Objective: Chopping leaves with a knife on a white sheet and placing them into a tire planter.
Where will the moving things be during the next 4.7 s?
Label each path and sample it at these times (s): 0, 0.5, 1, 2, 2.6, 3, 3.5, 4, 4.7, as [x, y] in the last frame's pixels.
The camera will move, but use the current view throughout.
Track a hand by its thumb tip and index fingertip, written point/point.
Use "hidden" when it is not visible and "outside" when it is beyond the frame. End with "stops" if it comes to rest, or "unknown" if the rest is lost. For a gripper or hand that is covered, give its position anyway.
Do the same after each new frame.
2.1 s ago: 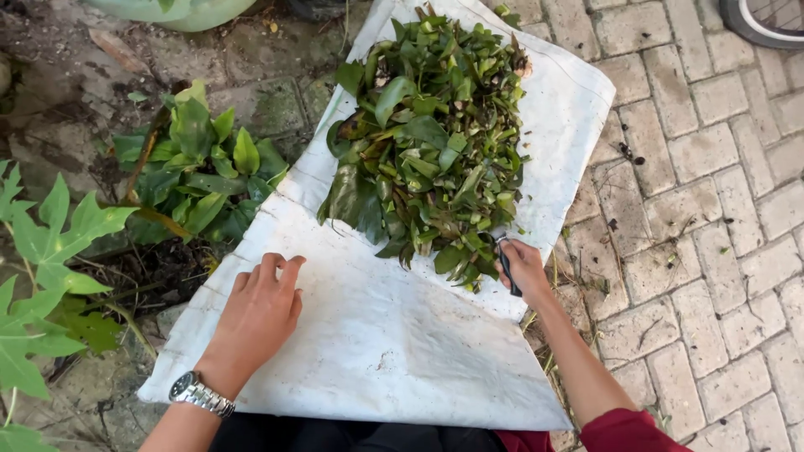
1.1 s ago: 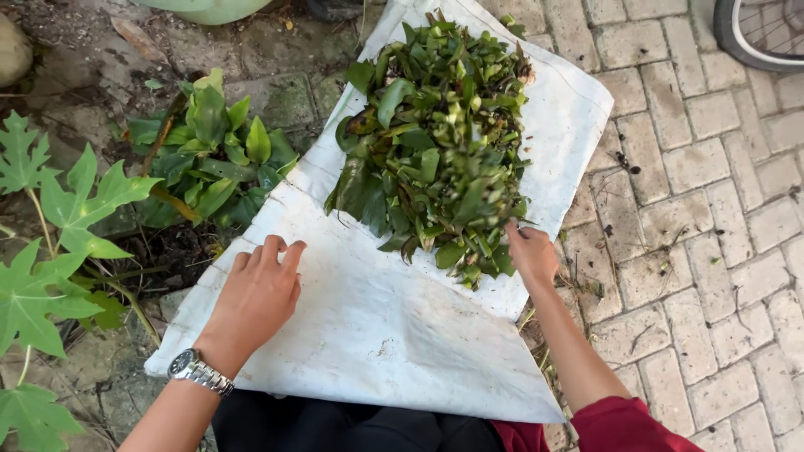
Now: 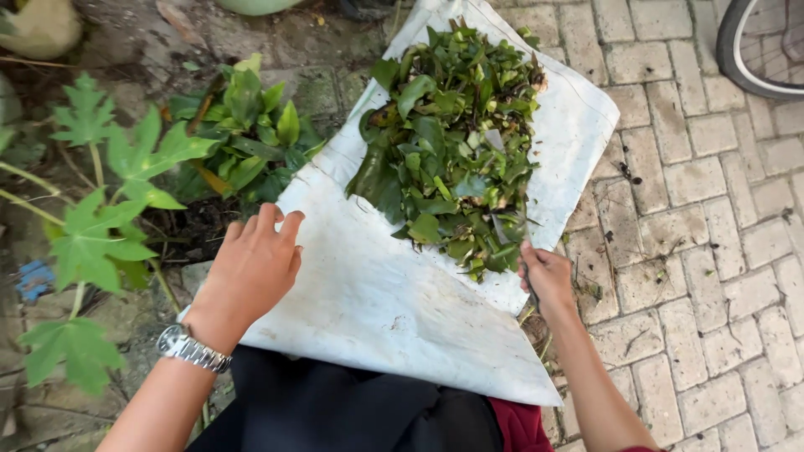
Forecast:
cleaver knife with black handle: [505, 229] [513, 224] [412, 183] outside outside [183, 203] [393, 157] [477, 130] [444, 125]
scoop of chopped leaves: [490, 178] [486, 158] [335, 117] outside hidden hidden hidden hidden hidden
left hand: [295, 251]/[295, 217] [160, 300]/[171, 263] outside outside outside outside outside [17, 369]/outside outside
right hand: [524, 242]/[515, 263] [534, 236]/[526, 254] [449, 187]/[455, 211] outside outside [240, 208]/[262, 214] [465, 188]/[456, 193] [532, 190]/[527, 183] [500, 172]/[496, 180]

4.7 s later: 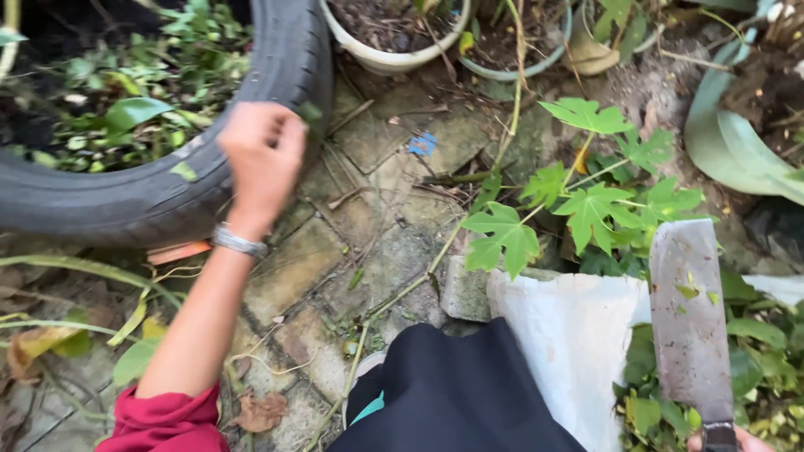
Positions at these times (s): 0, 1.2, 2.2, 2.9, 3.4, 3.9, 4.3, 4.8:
cleaver knife with black handle: [696, 345] [779, 376] outside [621, 451] outside outside outside outside
scoop of chopped leaves and thick stems: hidden hidden hidden [671, 427] [686, 416] [714, 442] outside [778, 408]
left hand: [292, 118]/[287, 121] [384, 243]/[391, 158] [591, 323]/[617, 276] [578, 320]/[592, 274] [580, 321]/[588, 277] [587, 318]/[595, 274] [593, 322]/[601, 276] [644, 248]/[642, 222]
right hand: [714, 425]/[688, 422] [802, 443]/[765, 435] outside [636, 447]/[623, 446] outside/[639, 450] outside outside outside

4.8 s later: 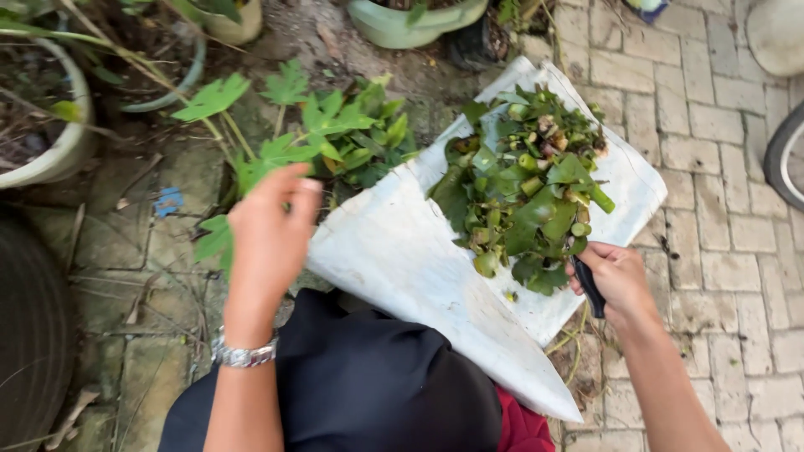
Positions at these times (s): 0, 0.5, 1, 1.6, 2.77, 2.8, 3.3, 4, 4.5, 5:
cleaver knife with black handle: [575, 261] [528, 201] [328, 182] outside [496, 160] [519, 171] [558, 306] [505, 248] [489, 220] [513, 244]
scoop of chopped leaves and thick stems: [543, 188] [448, 130] [200, 143] outside hidden hidden hidden hidden hidden hidden
left hand: [316, 192]/[306, 169] [75, 215]/[55, 202] outside outside [283, 144]/[240, 111] [313, 145]/[276, 107] [374, 181]/[363, 165] [368, 187]/[361, 182] [365, 194]/[356, 189] [366, 198]/[357, 192]
right hand: [578, 251]/[568, 258] [523, 188]/[516, 200] [313, 163]/[319, 185] outside [526, 199]/[523, 214] [538, 211]/[534, 224] [579, 315]/[575, 329] [511, 256]/[507, 269] [489, 219]/[484, 231] [517, 247]/[511, 259]

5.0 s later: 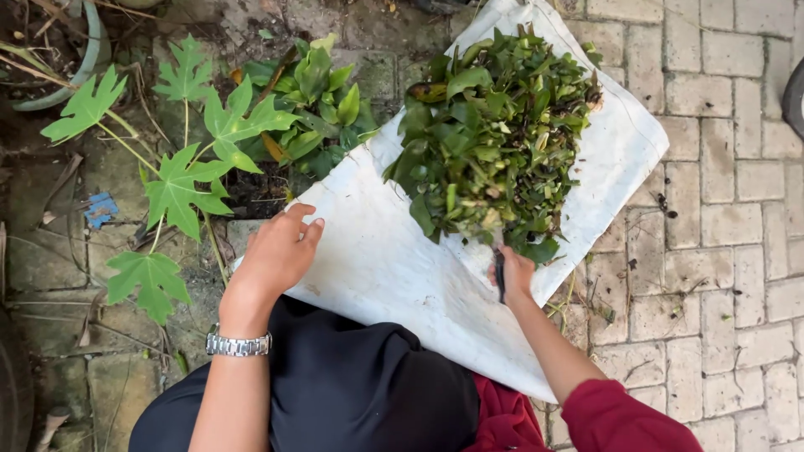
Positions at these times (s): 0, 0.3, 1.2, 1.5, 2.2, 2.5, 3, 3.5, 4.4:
cleaver knife with black handle: [498, 241] [518, 239] [436, 194] [250, 220] outside [14, 271] [447, 210] [437, 163] [582, 249]
scoop of chopped leaves: [484, 195] [518, 202] [336, 187] outside outside hidden hidden hidden hidden
left hand: [318, 223]/[310, 210] [314, 227]/[305, 213] [25, 222]/[21, 189] outside outside outside outside [23, 208]/[43, 209] [63, 188]/[74, 189]
right hand: [502, 245]/[494, 257] [532, 261]/[523, 274] [474, 212]/[471, 233] [299, 225]/[318, 248] outside [109, 254]/[127, 251] [443, 243]/[448, 246] [429, 196]/[444, 195] [564, 271]/[562, 275]

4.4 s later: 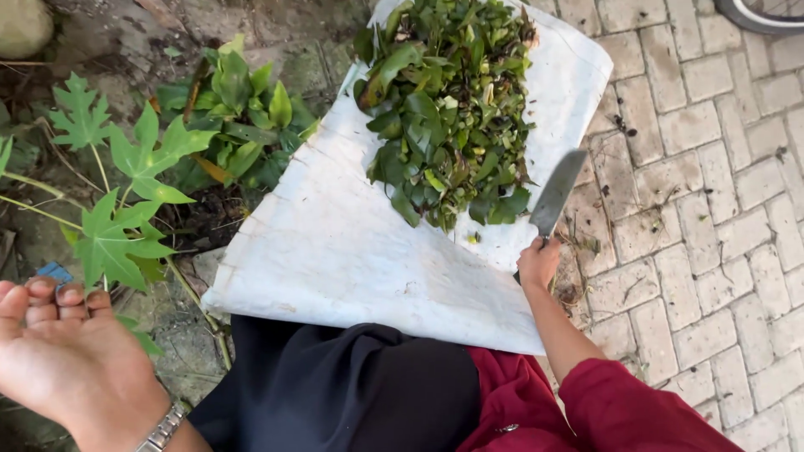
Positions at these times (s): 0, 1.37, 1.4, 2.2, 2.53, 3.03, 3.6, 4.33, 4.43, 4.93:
cleaver knife with black handle: [550, 211] [478, 194] [478, 194] [496, 184] [467, 180] [200, 221] outside outside [88, 290] [544, 194]
scoop of chopped leaves: hidden [487, 145] [489, 143] [499, 133] [456, 116] [97, 176] outside hidden hidden hidden
left hand: [7, 307]/[19, 304] [82, 255]/[91, 238] [82, 256]/[92, 237] [43, 255]/[105, 190] outside/[31, 211] outside outside outside outside [208, 252]/[223, 230]
right hand: [538, 236]/[538, 239] [481, 183]/[480, 190] [483, 183]/[482, 191] [504, 197]/[498, 208] [481, 196]/[477, 210] [256, 242]/[274, 254] outside [24, 386]/outside [212, 315]/[167, 277] [547, 215]/[540, 223]

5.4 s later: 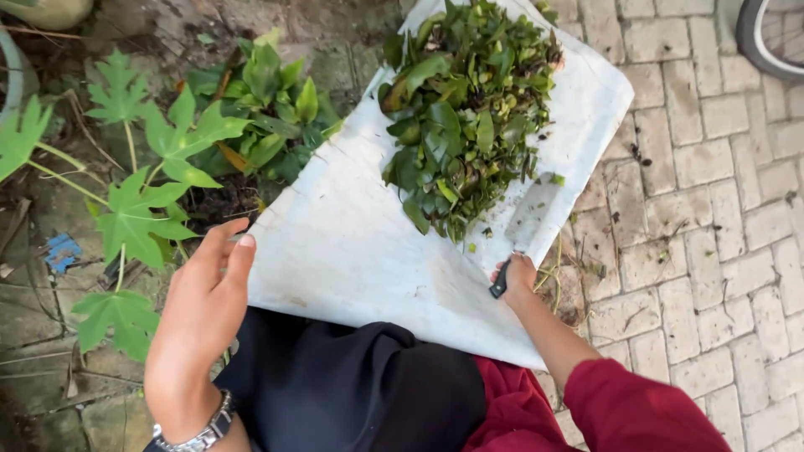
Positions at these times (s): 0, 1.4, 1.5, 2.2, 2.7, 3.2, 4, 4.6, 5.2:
cleaver knife with black handle: [525, 232] [511, 202] [515, 202] [507, 190] [459, 200] [413, 203] [427, 202] [181, 195] outside
scoop of chopped leaves: hidden [516, 144] [521, 143] [509, 137] [453, 140] [382, 133] [390, 128] [44, 133] outside
left hand: [246, 241]/[240, 224] [252, 248]/[243, 234] [253, 249]/[243, 236] [251, 267]/[235, 243] [227, 285]/[183, 249] outside outside outside outside
right hand: [517, 252]/[512, 254] [513, 208]/[505, 216] [518, 208]/[507, 215] [517, 208]/[506, 218] [481, 223]/[471, 236] [450, 226]/[443, 242] [465, 220]/[456, 235] [242, 197]/[261, 225] outside

